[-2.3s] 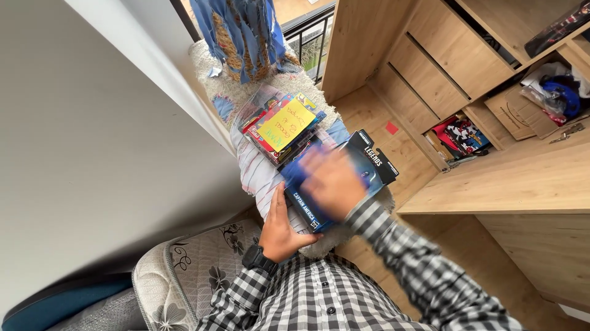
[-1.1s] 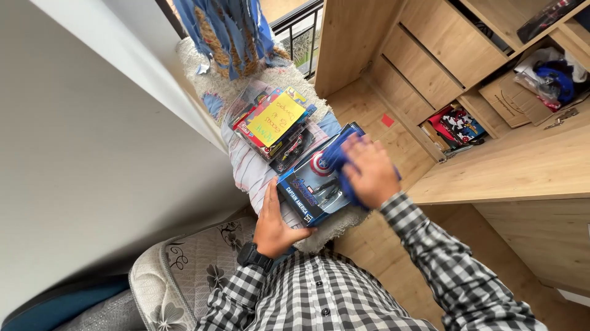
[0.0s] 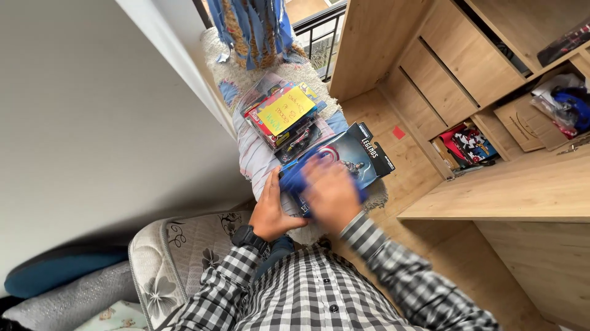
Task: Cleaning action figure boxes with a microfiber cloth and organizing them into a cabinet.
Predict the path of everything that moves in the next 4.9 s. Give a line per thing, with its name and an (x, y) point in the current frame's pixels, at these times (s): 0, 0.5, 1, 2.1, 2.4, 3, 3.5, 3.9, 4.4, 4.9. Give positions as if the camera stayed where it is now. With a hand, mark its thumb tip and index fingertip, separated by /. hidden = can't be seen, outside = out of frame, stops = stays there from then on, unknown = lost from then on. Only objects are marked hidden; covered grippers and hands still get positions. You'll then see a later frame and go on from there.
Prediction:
Captain America Legends figure box: (337, 171) (302, 191) (246, 211) outside outside outside outside outside outside outside
blue microfiber cloth: (306, 179) (380, 191) (318, 156) hidden hidden hidden hidden hidden hidden hidden
left hand: (309, 224)/(276, 167) (268, 239)/(233, 187) (194, 219)/(201, 184) (502, 99)/(484, 79) (524, 39)/(516, 23) outside outside outside outside outside
right hand: (306, 189)/(305, 166) (385, 187)/(382, 171) (327, 177)/(321, 161) outside outside outside outside outside outside outside

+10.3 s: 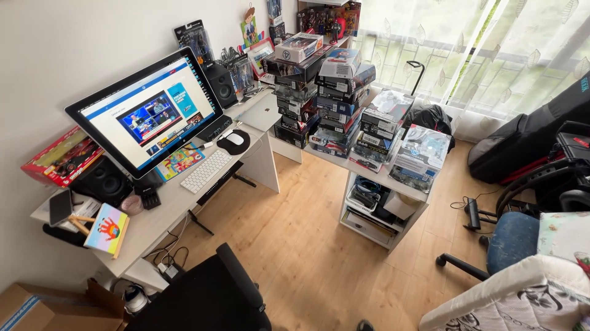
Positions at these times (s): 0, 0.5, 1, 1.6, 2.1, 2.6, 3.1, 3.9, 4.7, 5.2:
white Fantastic Four Human Torch box: (299, 47) (299, 47) (299, 47) (298, 38) (302, 30) (376, 37) (439, 108) (439, 134) (426, 134) (426, 134)

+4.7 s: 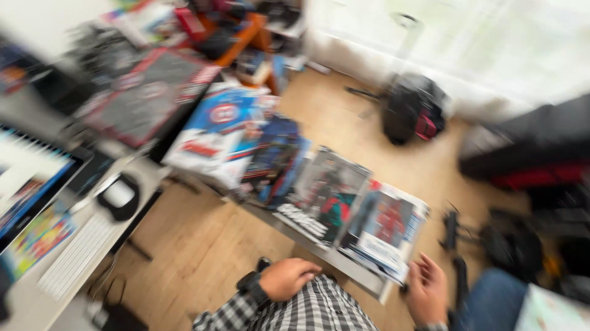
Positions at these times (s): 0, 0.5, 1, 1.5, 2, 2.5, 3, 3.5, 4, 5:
black Marvel Studios Civil War box: (147, 97) (147, 97) (178, 108) (166, 105) (208, 222) outside outside outside outside outside
left hand: (312, 274)/(320, 270) (124, 186)/(123, 178) (80, 107)/(96, 108) (63, 132)/(80, 112) (122, 222)/(144, 190) outside outside outside outside unknown
right hand: (413, 266)/(419, 255) (304, 227)/(300, 225) (135, 180)/(181, 155) (139, 182)/(184, 158) (209, 309)/(266, 271) outside outside outside outside unknown

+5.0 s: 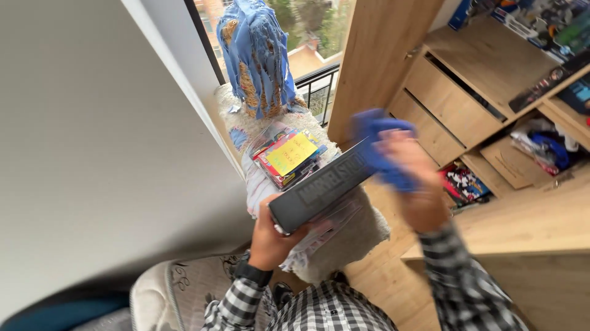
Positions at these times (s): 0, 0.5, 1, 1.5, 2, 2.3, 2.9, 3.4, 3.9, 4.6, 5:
blue microfiber cloth: (383, 147) (353, 154) (365, 148) (358, 156) (369, 150) (297, 195) (387, 137) (428, 123) (265, 203) (279, 206) (273, 213)
black Marvel Studios Civil War box: (324, 188) (312, 192) (319, 191) (317, 192) (320, 190) (337, 179) (324, 186) (343, 175) (327, 174) (336, 176) (337, 176)
left hand: (313, 226)/(281, 194) (297, 229)/(278, 196) (299, 228)/(280, 197) (299, 229)/(279, 197) (299, 230)/(279, 199) (296, 229)/(276, 198) (296, 229)/(274, 198) (318, 232)/(305, 187) (294, 234)/(267, 194) (298, 231)/(274, 202) (298, 236)/(273, 207)
right hand: (392, 170)/(390, 153) (344, 178)/(340, 154) (356, 169)/(353, 147) (351, 178)/(349, 155) (363, 173)/(361, 150) (289, 229)/(283, 200) (396, 159)/(388, 135) (428, 147)/(418, 163) (266, 229)/(246, 201) (276, 245)/(263, 210) (272, 244)/(253, 212)

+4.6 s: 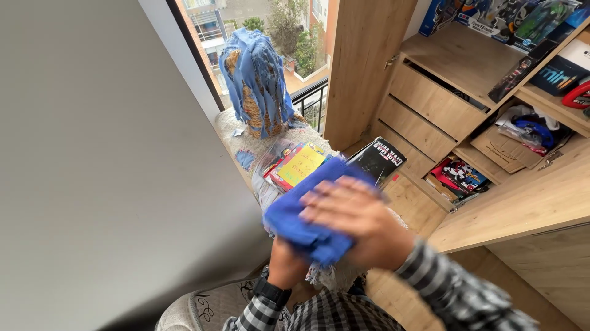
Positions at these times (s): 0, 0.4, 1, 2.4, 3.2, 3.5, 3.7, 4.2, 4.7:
blue microfiber cloth: (318, 210) (314, 216) (311, 226) (368, 161) (321, 201) (318, 201) (319, 210) (292, 246) (291, 244)
black Marvel Studios Civil War box: (355, 179) (354, 179) (352, 180) (349, 186) (335, 195) stops
left hand: (326, 237)/(299, 213) (326, 243)/(296, 218) (326, 240)/(297, 219) (337, 228)/(317, 191) (314, 249)/(281, 220) (319, 248)/(286, 220) (316, 251)/(285, 223) (303, 254)/(289, 219) (317, 252)/(289, 226)
right hand: (321, 247)/(303, 215) (319, 246)/(294, 219) (326, 248)/(298, 231) (377, 187)/(366, 156) (323, 232)/(310, 209) (329, 226)/(305, 207) (319, 243)/(309, 217) (306, 271)/(280, 253) (301, 268)/(277, 248)

